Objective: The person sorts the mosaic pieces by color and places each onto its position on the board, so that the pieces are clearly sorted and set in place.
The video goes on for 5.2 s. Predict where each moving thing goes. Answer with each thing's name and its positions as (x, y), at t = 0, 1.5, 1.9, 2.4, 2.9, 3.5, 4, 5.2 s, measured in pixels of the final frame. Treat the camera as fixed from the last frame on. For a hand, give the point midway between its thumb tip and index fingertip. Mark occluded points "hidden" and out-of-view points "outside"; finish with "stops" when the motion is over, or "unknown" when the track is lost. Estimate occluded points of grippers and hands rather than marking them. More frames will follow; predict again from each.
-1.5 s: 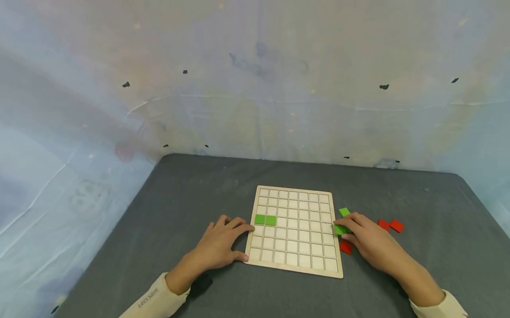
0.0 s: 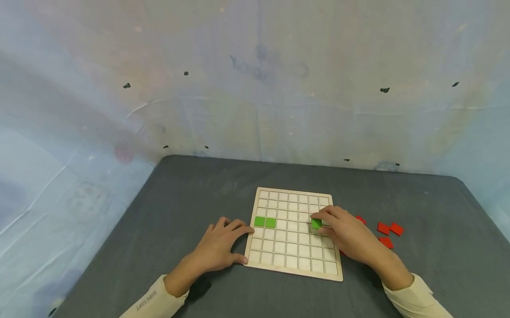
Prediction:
green square tile: (316, 225) (283, 223) stops
right hand: (313, 227) (278, 226) (276, 227) (276, 227) (276, 226) (276, 226) (275, 227) (360, 244)

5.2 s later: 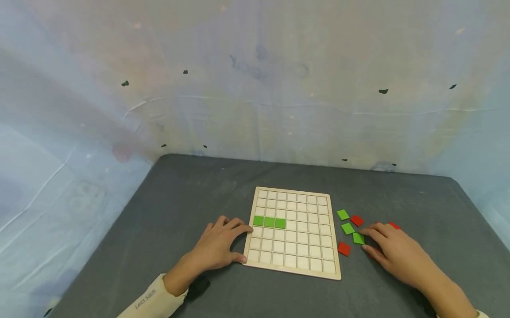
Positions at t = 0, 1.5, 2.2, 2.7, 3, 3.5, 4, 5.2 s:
green square tile: (359, 238) (360, 243) (361, 243) (362, 242) (363, 241) (363, 238) (359, 237) (335, 231)
right hand: (357, 243) (355, 246) (356, 245) (358, 245) (360, 245) (359, 242) (355, 240) (331, 235)

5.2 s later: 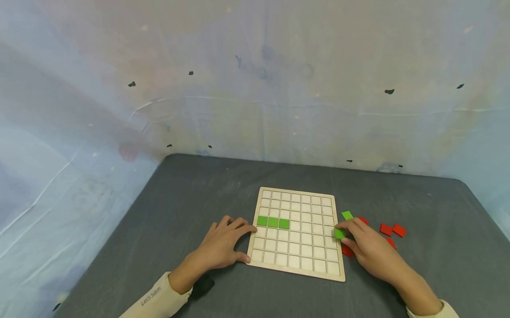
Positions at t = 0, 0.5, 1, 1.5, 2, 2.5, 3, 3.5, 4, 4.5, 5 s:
green square tile: (339, 233) (330, 233) (330, 232) (329, 234) (322, 232) (314, 229) (307, 228) (303, 228) (298, 226) stops
right hand: (335, 237) (326, 237) (326, 236) (324, 237) (318, 235) (310, 231) (303, 231) (298, 231) (293, 228) stops

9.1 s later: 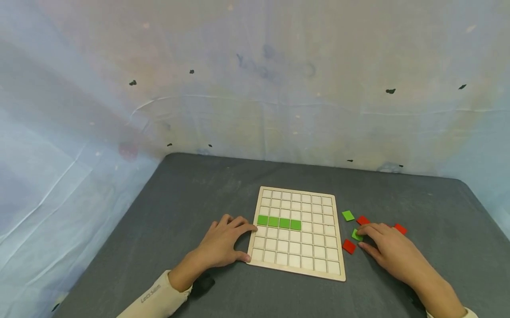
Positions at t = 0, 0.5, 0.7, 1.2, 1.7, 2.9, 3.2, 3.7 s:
green square tile: (358, 235) (358, 236) (358, 237) (359, 237) (359, 236) (338, 234) (333, 235) (327, 236)
right hand: (355, 243) (354, 239) (354, 239) (355, 240) (355, 238) (334, 237) (330, 238) (323, 238)

